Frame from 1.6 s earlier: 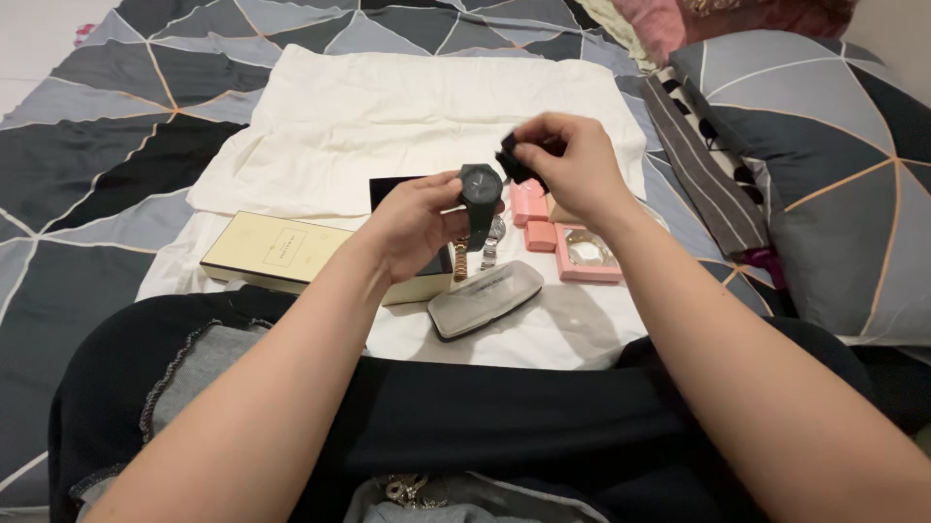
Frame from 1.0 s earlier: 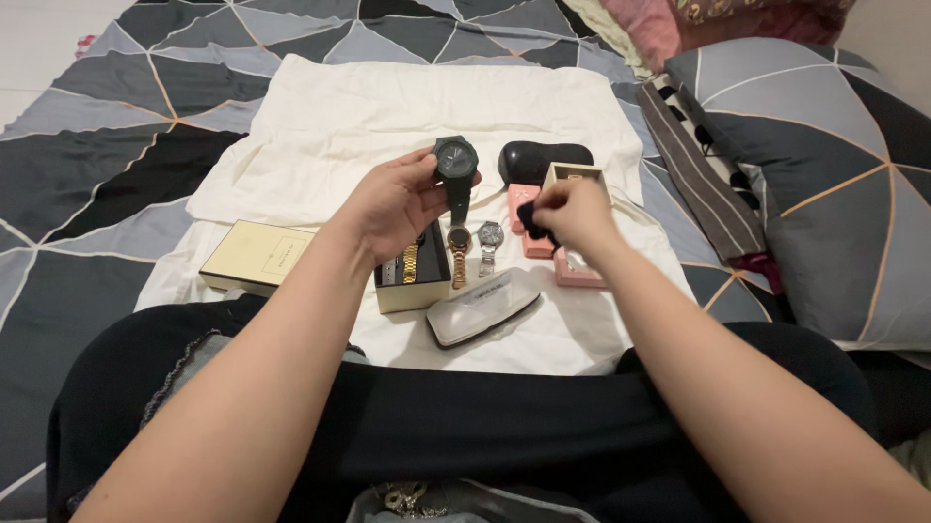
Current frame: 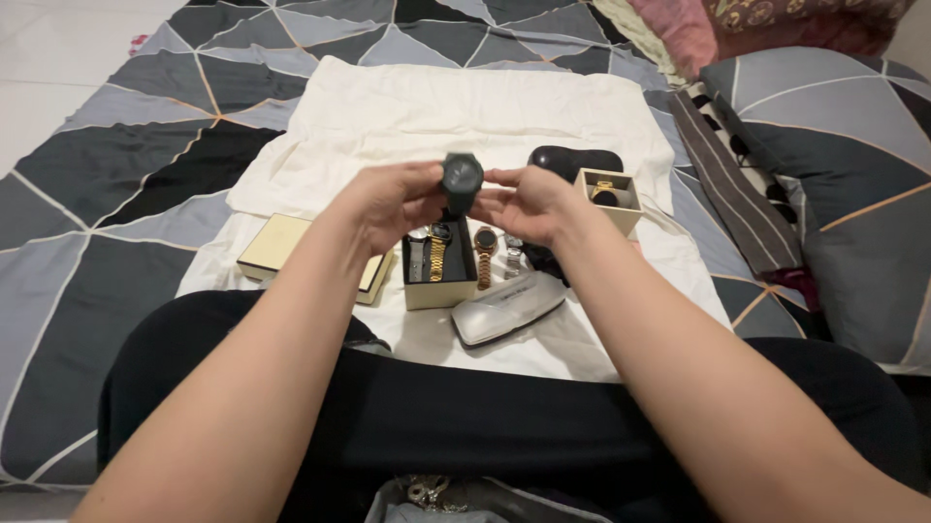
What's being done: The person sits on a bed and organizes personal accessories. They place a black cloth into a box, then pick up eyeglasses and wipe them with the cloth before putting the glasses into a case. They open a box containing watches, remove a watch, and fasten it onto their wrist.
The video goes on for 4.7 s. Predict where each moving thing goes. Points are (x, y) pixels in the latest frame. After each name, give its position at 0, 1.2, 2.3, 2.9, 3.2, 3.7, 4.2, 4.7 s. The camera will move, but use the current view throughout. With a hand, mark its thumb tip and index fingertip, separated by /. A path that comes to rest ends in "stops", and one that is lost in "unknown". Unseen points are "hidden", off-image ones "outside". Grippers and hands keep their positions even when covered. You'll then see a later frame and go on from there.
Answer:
black wristwatch: (461, 177) (454, 263) (452, 216) (452, 216) (452, 216) (452, 216) (452, 216) hidden
cream box with black interior: (439, 263) (439, 263) (443, 223) (439, 193) stops
cream box lid: (308, 257) (308, 257) (308, 257) (308, 257) (308, 257) (322, 244) (367, 183) (432, 161)
left hand: (434, 171)/(448, 170) (438, 260)/(423, 258) (399, 217)/(409, 211) (401, 190)/(402, 192) (347, 186)/(299, 206) (323, 229)/(297, 263) (331, 165)/(337, 174) (398, 132)/(418, 139)
right hand: (492, 172)/(473, 180) (502, 207)/(485, 207) (486, 239)/(469, 227) (491, 206)/(476, 193) (425, 216)/(408, 201) (391, 257)/(389, 234) (387, 255)/(390, 225) (465, 220)/(463, 191)

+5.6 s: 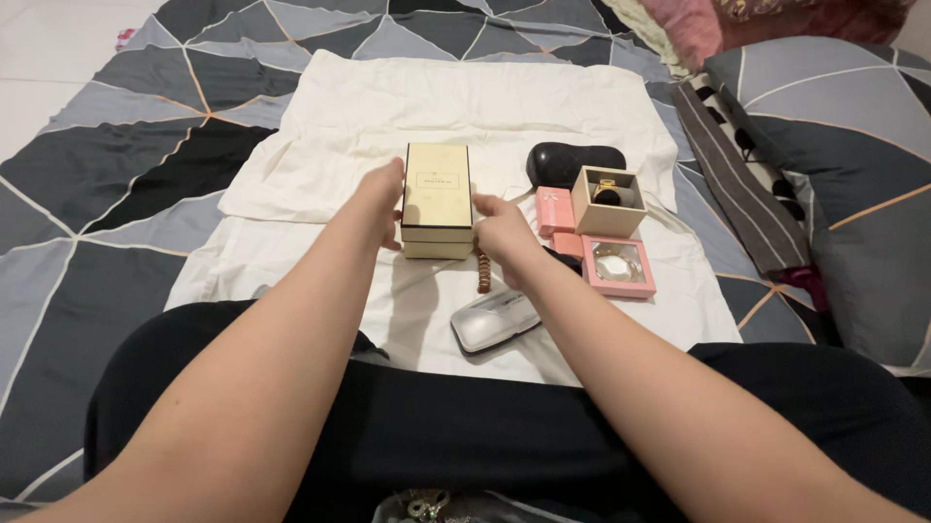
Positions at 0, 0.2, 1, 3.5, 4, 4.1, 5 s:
cream box with black interior: (438, 247) (438, 247) (459, 201) (499, 221) stops
cream box lid: (438, 189) (438, 191) (459, 153) (498, 166) stops
wire-frame eyeglasses: hidden hidden hidden hidden (524, 229) (521, 231) (511, 204)
left hand: (403, 163)/(408, 178) (403, 170)/(415, 191) (436, 178)/(440, 166) outside (441, 204)/(446, 194) (442, 208)/(446, 200) (432, 193)/(433, 196)
right hand: (475, 234)/(467, 203) (471, 222)/(463, 193) (483, 209)/(483, 182) outside (607, 216)/(604, 214) (601, 222)/(597, 220) (580, 211)/(571, 215)

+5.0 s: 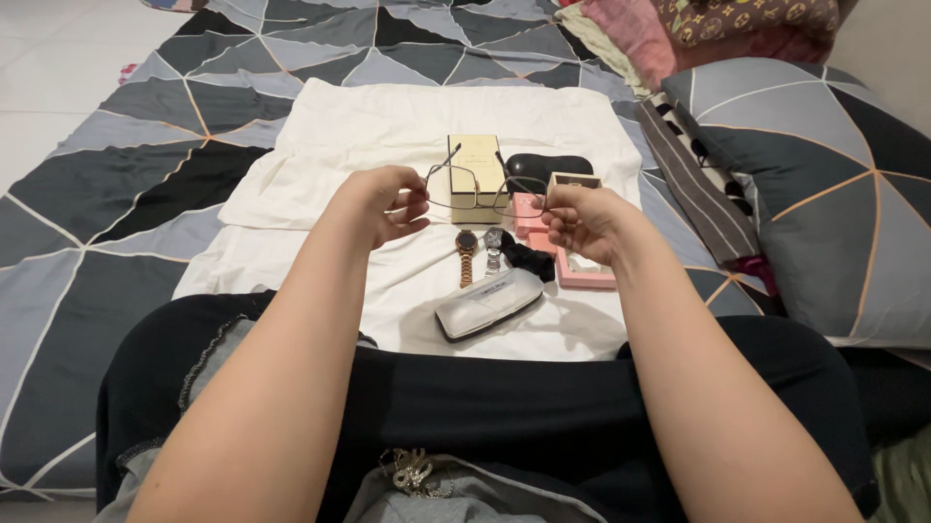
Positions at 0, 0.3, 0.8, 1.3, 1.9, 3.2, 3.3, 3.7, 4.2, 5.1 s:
black cleaning cloth: (528, 257) (528, 257) (528, 257) (528, 257) (528, 257) (528, 257) (528, 257) (515, 254) (520, 249) (501, 186)
wire-frame eyeglasses: (487, 196) (487, 187) (492, 184) (491, 179) (497, 170) (446, 192) (449, 195) (447, 211) (447, 209) (459, 202)
left hand: (418, 188)/(419, 190) (423, 177)/(428, 164) (430, 175)/(438, 156) (428, 163)/(438, 153) (436, 156)/(446, 145) (437, 191)/(434, 189) (437, 196)/(434, 196) (434, 212)/(431, 212) (437, 210)/(434, 210) (457, 204)/(449, 206)
right hand: (547, 201)/(541, 206) (552, 190)/(543, 183) (551, 183)/(543, 172) (553, 183)/(542, 166) (563, 166)/(549, 146) (503, 317)/(481, 272) (495, 316)/(480, 270) (523, 263)/(510, 238) (525, 245)/(529, 244) (498, 199)/(496, 189)

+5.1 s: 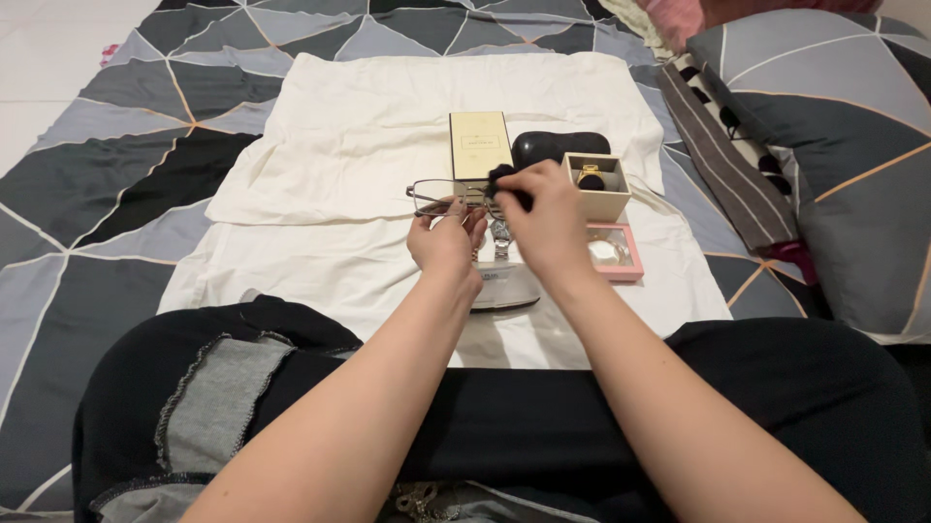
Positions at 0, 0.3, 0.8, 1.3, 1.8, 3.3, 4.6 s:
black cleaning cloth: (506, 186) (515, 194) (486, 188) (492, 199) (479, 200) (492, 182) (487, 183)
left hand: (460, 200)/(451, 202) (445, 193)/(437, 193) (452, 188)/(446, 189) (451, 190)/(444, 190) (452, 190)/(445, 188) (449, 182)/(443, 183) (458, 188)/(450, 187)
right hand: (504, 195)/(502, 184) (517, 204)/(510, 193) (490, 195)/(484, 187) (496, 194)/(488, 181) (486, 201)/(478, 192) (502, 183)/(491, 173) (501, 178)/(489, 169)

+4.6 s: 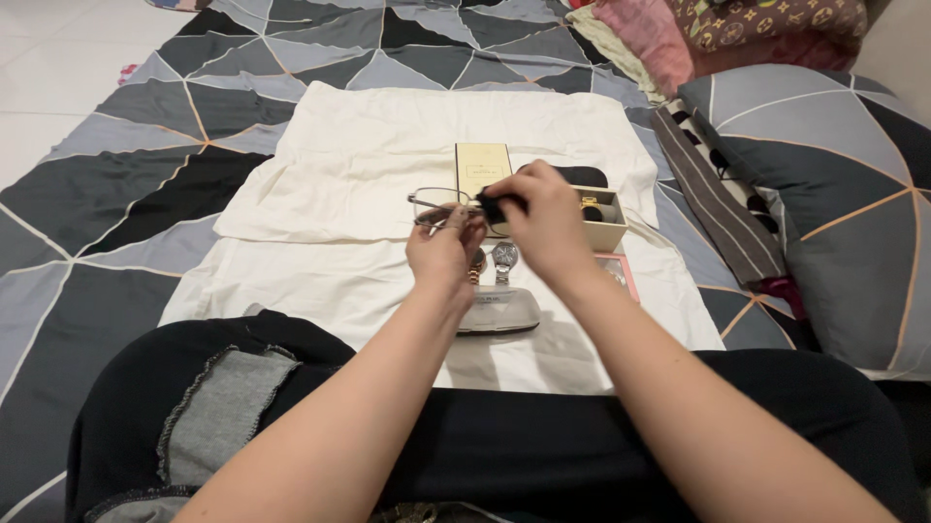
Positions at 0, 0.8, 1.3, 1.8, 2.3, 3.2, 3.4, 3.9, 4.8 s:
black cleaning cloth: (493, 206) (520, 194) (523, 205) (500, 194) (500, 208) (516, 210) (519, 206) (524, 207) (464, 208)
wire-frame eyeglasses: (465, 206) (457, 201) (460, 199) (469, 195) (472, 195) (467, 200) (465, 198) (463, 196) (454, 189)
left hand: (461, 209)/(453, 208) (453, 201)/(445, 201) (454, 198)/(444, 199) (468, 197)/(460, 195) (469, 197)/(462, 194) (462, 199)/(454, 198) (462, 198)/(454, 197) (456, 196)/(450, 194) (478, 203)/(477, 197)
right hand: (504, 201)/(493, 192) (521, 193)/(509, 181) (528, 201)/(521, 184) (504, 191)/(495, 178) (506, 201)/(499, 191) (525, 206)/(515, 195) (529, 198)/(518, 188) (534, 201)/(524, 190) (481, 214)/(464, 210)

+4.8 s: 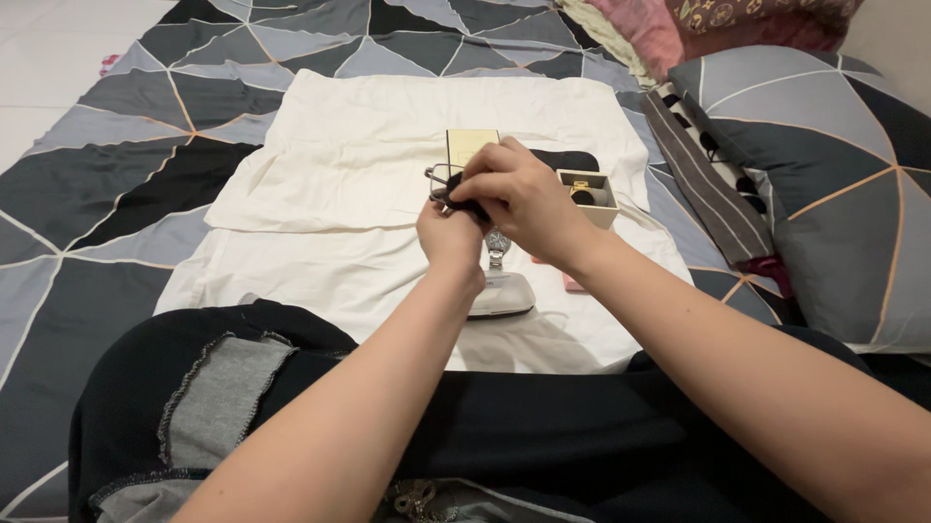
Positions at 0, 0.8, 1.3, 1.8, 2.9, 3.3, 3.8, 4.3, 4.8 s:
black cleaning cloth: (458, 196) (451, 180) (454, 181) (485, 177) (473, 180) (434, 205) (429, 201) (440, 205) (514, 196)
wire-frame eyeglasses: (448, 179) (467, 209) (467, 213) (469, 192) (480, 200) (429, 187) (429, 186) (432, 185) (456, 187)
left hand: (473, 192)/(471, 187) (490, 194)/(490, 191) (489, 198)/(490, 196) (486, 195)/(483, 191) (471, 196)/(467, 192) (460, 206)/(460, 197) (452, 197)/(452, 190) (461, 197)/(461, 194) (448, 183)/(442, 182)
right hand: (475, 202)/(458, 198) (466, 187)/(446, 187) (470, 186)/(450, 182) (491, 174)/(471, 162) (470, 182)/(461, 168) (453, 207)/(434, 203) (449, 202)/(428, 200) (462, 200)/(436, 197) (528, 208)/(507, 189)

